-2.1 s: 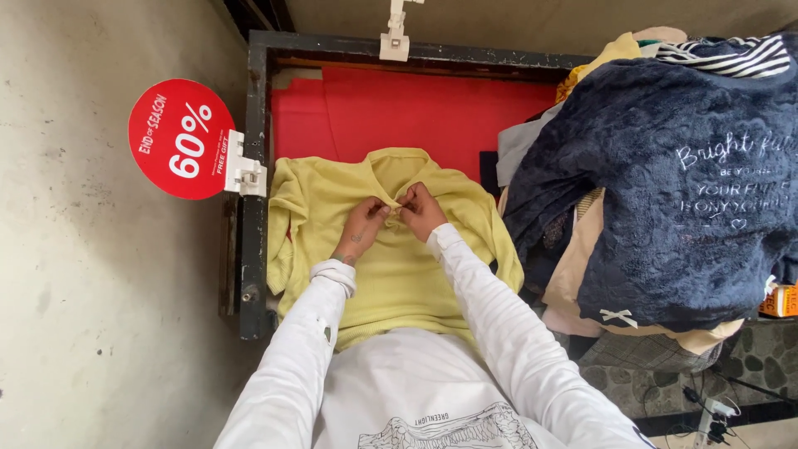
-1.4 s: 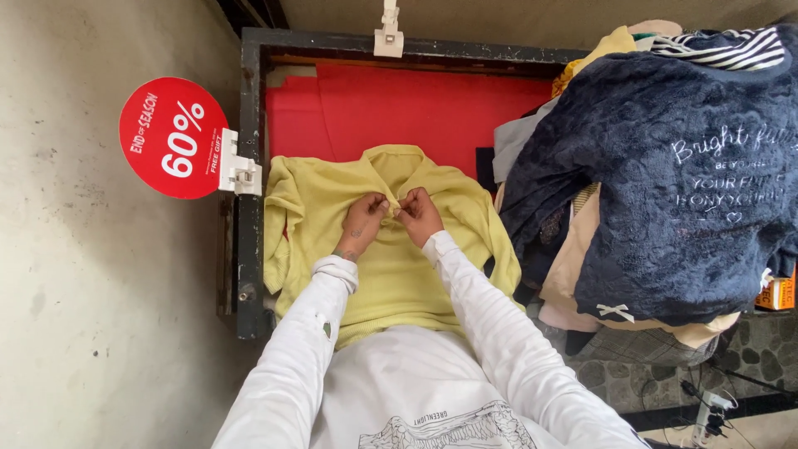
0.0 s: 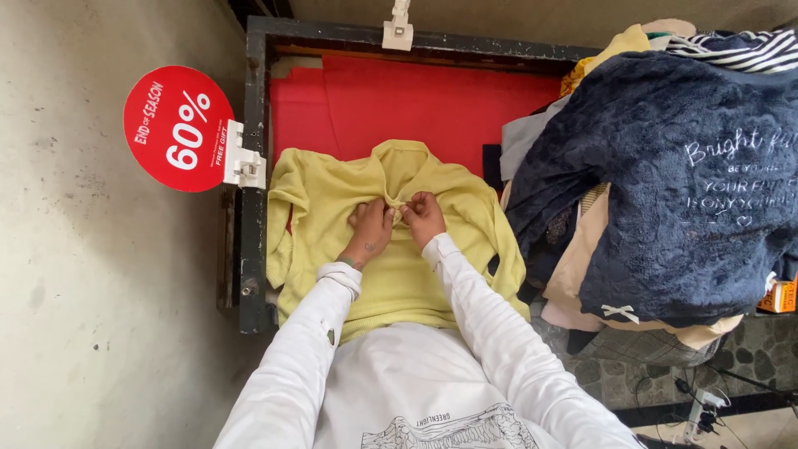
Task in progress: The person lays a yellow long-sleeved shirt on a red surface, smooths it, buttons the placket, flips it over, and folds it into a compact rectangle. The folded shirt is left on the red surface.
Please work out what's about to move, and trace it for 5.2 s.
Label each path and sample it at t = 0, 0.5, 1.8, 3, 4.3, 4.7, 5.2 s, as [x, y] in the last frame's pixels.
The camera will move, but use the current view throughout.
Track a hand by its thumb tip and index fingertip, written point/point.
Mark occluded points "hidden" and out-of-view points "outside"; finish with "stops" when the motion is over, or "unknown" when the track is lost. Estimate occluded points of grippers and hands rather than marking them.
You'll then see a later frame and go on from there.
yellow long-sleeved shirt: [395, 256] [395, 255] [395, 255] [395, 255] [394, 259] [397, 275] [409, 253]
left hand: [390, 208]/[389, 212] [397, 211]/[392, 211] [395, 207]/[394, 209] [396, 211]/[395, 207] [387, 183]/[386, 204] [396, 259]/[405, 230] [371, 259]/[377, 223]
right hand: [402, 207]/[413, 198] [403, 206]/[417, 197] [401, 206]/[400, 199] [400, 207]/[396, 200] [426, 227]/[426, 208] [450, 210]/[440, 218] [475, 176]/[466, 175]

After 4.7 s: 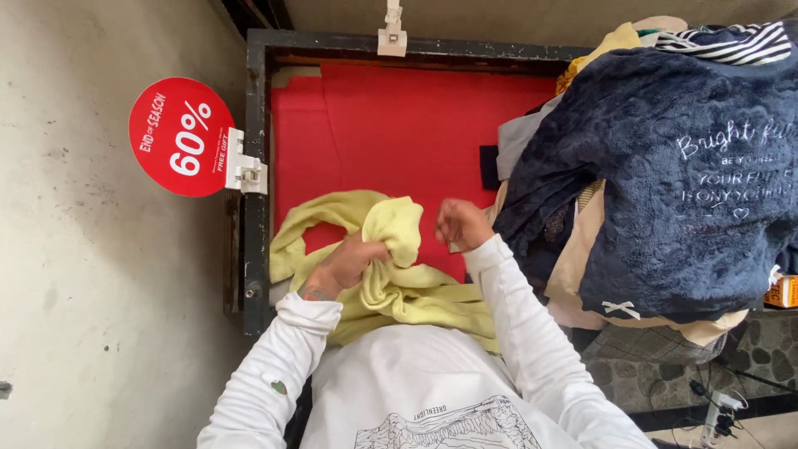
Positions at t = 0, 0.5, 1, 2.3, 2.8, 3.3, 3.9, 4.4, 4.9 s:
yellow long-sleeved shirt: [393, 274] [403, 252] [383, 206] [387, 217] [385, 213] [393, 225] [384, 219] [391, 239] [400, 233]
left hand: [392, 259]/[400, 231] [363, 257]/[369, 223] [323, 209]/[307, 187] [334, 247]/[324, 252] [364, 274]/[325, 229] [355, 295]/[319, 232] [337, 220]/[318, 195] [348, 240]/[336, 218] [386, 276]/[367, 234]
right hand: [445, 210]/[436, 219] [468, 177]/[460, 176] [427, 92]/[430, 41] [433, 212]/[451, 189] [468, 206]/[455, 185] [505, 156]/[519, 125] [447, 225]/[455, 213] [498, 227]/[509, 211] [436, 247]/[452, 214]

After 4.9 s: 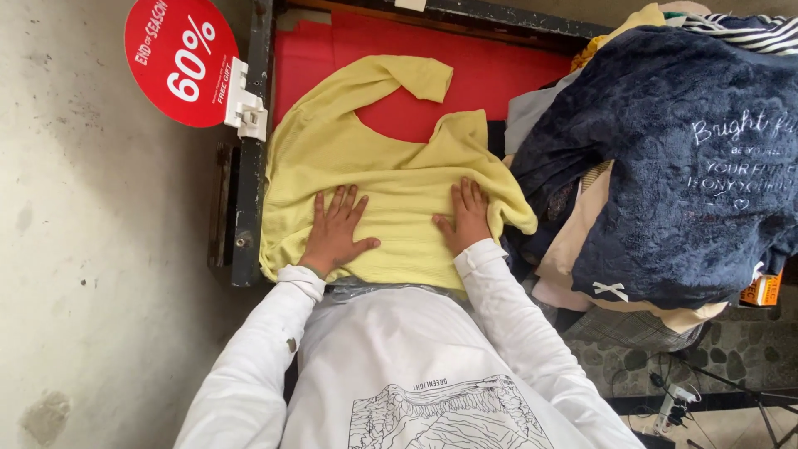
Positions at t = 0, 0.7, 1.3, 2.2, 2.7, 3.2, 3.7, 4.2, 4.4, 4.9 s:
left hand: [382, 241]/[365, 197] [372, 274]/[370, 267] [385, 179]/[390, 165] [390, 179]/[371, 144] [385, 178]/[365, 149] [376, 179]/[366, 153] [354, 176]/[323, 143] [357, 188]/[328, 162] [357, 188]/[328, 162] [379, 256]/[366, 245]
right hand: [435, 218]/[454, 186] [465, 250]/[478, 239] [433, 165]/[438, 143] [421, 173]/[451, 137] [422, 172]/[448, 139] [414, 200]/[433, 164] [495, 173]/[500, 148] [447, 187]/[473, 171] [488, 148]/[497, 142] [454, 246]/[474, 242]

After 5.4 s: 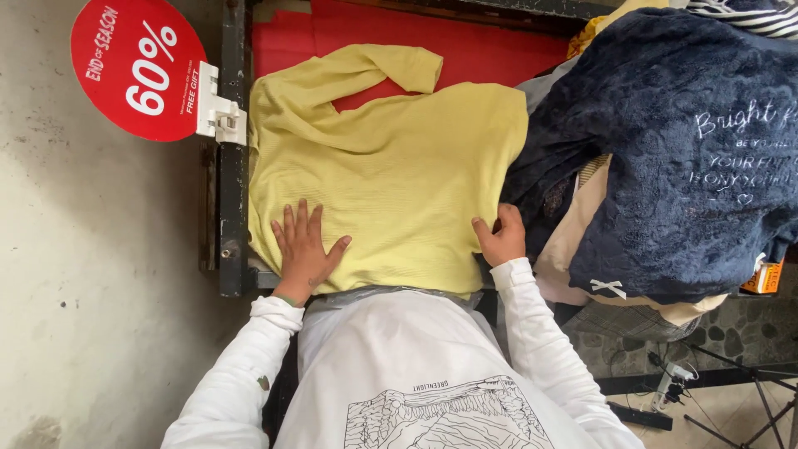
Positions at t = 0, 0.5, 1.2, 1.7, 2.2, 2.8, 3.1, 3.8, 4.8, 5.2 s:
yellow long-sleeved shirt: [384, 190] [384, 190] [382, 187] [379, 186] [379, 180] [375, 179] [376, 180] [378, 181] [376, 171] [376, 172]
left hand: [349, 238]/[319, 209] [346, 273]/[337, 251] [348, 266]/[337, 267] [350, 259]/[347, 259] [358, 246]/[356, 246] [367, 251]/[350, 252] [361, 284]/[344, 252] [332, 181]/[299, 155] [344, 221]/[342, 196] [326, 283]/[329, 274]
right hand: [478, 223]/[487, 216] [483, 242]/[489, 234] [455, 262]/[463, 266] [453, 270]/[450, 271] [466, 245]/[466, 228] [470, 212]/[457, 199] [476, 251]/[465, 236] [482, 179]/[483, 159] [473, 203]/[477, 174] [430, 290]/[432, 282]

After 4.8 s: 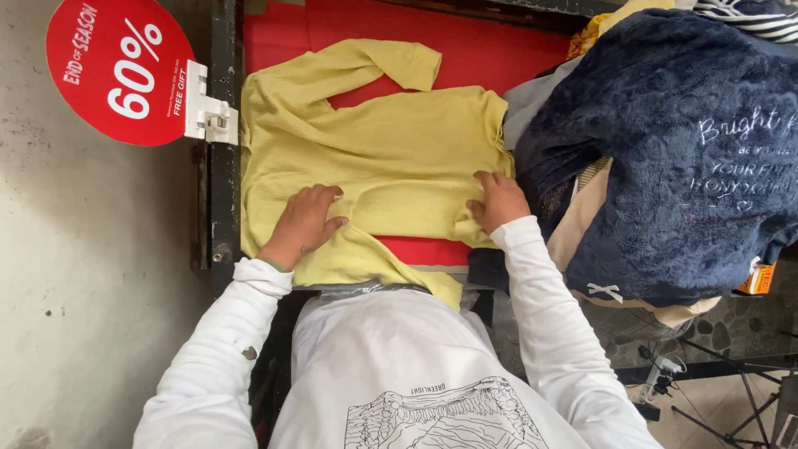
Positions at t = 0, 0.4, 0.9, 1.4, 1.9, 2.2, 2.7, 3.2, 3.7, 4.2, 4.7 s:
left hand: [342, 221]/[339, 195] [322, 282]/[326, 274] [310, 180]/[271, 159] [289, 216]/[284, 214] [291, 197]/[285, 192] [320, 209]/[291, 197] [301, 204]/[285, 213] [282, 205]/[270, 193] [361, 225]/[365, 212] [336, 209]/[327, 191] [301, 159]/[303, 154]
right hand: [472, 203]/[477, 174] [428, 290]/[430, 281] [444, 175]/[465, 157] [487, 233]/[480, 222] [484, 237]/[506, 203] [509, 209]/[500, 194] [521, 220]/[511, 218] [519, 214]/[519, 206] [501, 221]/[504, 209] [509, 208]/[515, 200] [431, 230]/[427, 215]

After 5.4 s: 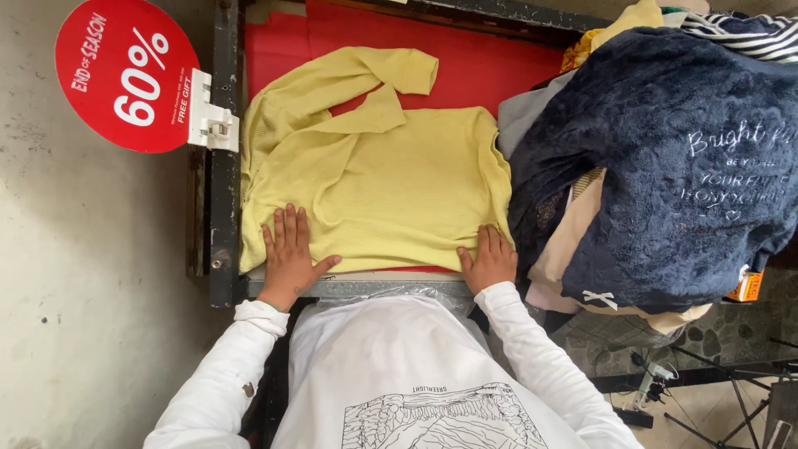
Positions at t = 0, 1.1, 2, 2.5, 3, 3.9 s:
left hand: [342, 258]/[302, 211] [347, 233]/[297, 195] [331, 220]/[324, 207] [322, 241]/[312, 243] [284, 244]/[285, 245] [316, 259]/[323, 271]
right hand: [460, 249]/[482, 228] [439, 236]/[462, 207] [414, 127]/[409, 116] [482, 216]/[477, 205] [478, 238]/[476, 224] [439, 240]/[437, 229]

